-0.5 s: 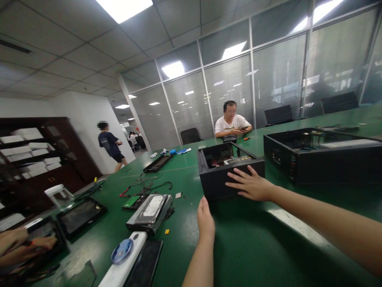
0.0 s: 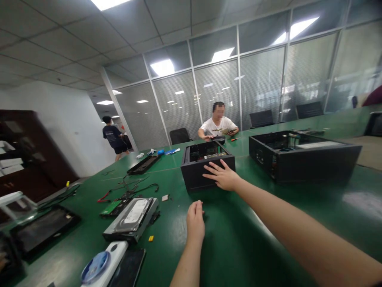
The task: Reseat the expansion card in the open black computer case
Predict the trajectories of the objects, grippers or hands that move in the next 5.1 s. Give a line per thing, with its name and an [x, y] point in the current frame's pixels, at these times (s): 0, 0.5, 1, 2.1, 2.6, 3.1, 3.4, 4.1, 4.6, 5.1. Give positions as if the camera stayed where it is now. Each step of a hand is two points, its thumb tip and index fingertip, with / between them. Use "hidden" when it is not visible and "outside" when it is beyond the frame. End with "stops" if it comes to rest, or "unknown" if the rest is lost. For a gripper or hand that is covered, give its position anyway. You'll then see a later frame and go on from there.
black computer case with blue fan: [301, 155] [301, 155] [295, 154] hidden hidden outside [355, 282] stops
dark blue expansion card: hidden hidden hidden hidden hidden hidden hidden hidden [252, 197] [257, 211]
left hand: [199, 201]/[204, 203] [202, 201]/[207, 208] [203, 202]/[208, 210] [206, 204]/[206, 205] [208, 202]/[207, 202] [213, 203]/[214, 197] [218, 206]/[217, 197] [221, 206]/[223, 204] [221, 208]/[223, 209] [220, 206]/[223, 204]
right hand: [217, 182]/[204, 176] [243, 153]/[243, 147] [273, 157]/[280, 155] unknown

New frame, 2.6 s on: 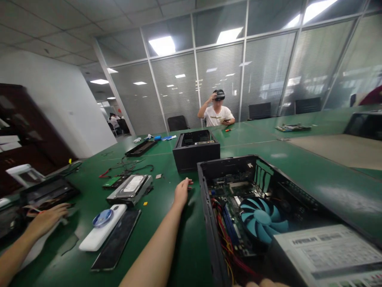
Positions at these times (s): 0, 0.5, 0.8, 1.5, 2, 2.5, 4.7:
black computer case with blue fan: hidden [276, 226] [266, 218] stops
dark blue expansion card: hidden hidden hidden hidden [226, 176] [226, 185] [227, 175]
left hand: [192, 180]/[192, 180] [194, 179]/[197, 176] [197, 181]/[199, 175] [200, 181]/[203, 181] [200, 183]/[203, 184] [200, 182]/[203, 181] [201, 182]/[202, 186]

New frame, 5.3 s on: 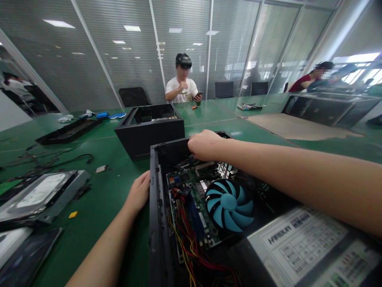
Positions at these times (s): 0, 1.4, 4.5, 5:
black computer case with blue fan: [236, 214] [236, 214] [236, 214] [239, 198]
left hand: [155, 173]/[160, 176] [156, 172]/[159, 180] [161, 183]/[161, 168] [159, 184]/[159, 170]
right hand: [197, 157]/[195, 152] [199, 155]/[197, 151] [194, 220]/[188, 235] unknown

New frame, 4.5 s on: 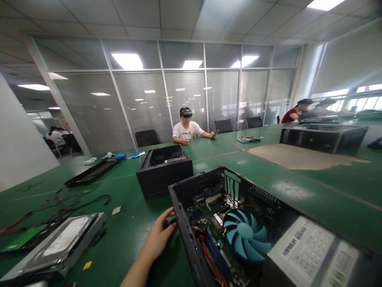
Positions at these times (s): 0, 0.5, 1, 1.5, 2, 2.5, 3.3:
black computer case with blue fan: [254, 235] [251, 226] [248, 214] [241, 197] [230, 169] [225, 158] [224, 157]
left hand: [177, 222]/[176, 206] [175, 224]/[174, 208] [174, 225]/[174, 210] [175, 226]/[176, 210] [175, 230]/[178, 214] [174, 228]/[177, 214] [147, 215]/[147, 212]

